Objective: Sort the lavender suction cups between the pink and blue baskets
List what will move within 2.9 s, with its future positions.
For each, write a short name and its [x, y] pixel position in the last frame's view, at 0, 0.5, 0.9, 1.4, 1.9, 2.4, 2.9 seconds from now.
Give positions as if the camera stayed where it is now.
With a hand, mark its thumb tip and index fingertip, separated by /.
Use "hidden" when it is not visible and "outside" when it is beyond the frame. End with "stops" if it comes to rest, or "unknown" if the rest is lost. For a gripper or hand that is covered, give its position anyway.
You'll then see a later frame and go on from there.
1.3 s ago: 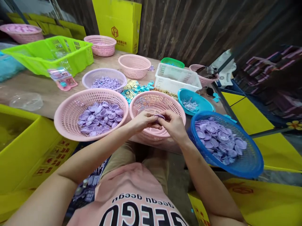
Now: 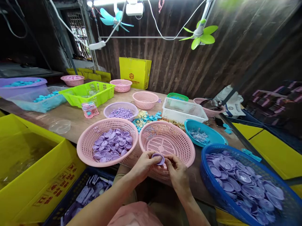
lavender suction cup: [159, 159] [162, 156] [150, 141] [144, 150] [153, 156] [153, 151] [153, 149]
left hand: [164, 157]/[163, 160] [167, 153]/[165, 156] [154, 139]/[152, 140] [148, 148]/[147, 147] [157, 153]/[158, 156] [156, 149]/[158, 151] [154, 147]/[157, 153]
right hand: [164, 158]/[162, 159] [163, 155]/[162, 158] [178, 155]/[177, 156] [159, 159]/[164, 159] [157, 150]/[157, 153] [162, 151]/[157, 149] [156, 147]/[155, 149]

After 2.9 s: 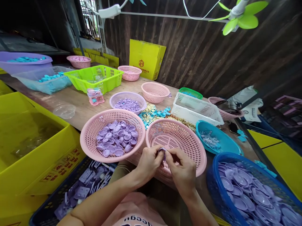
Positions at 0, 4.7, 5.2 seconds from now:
lavender suction cup: [163, 154] [101, 114] [101, 114]

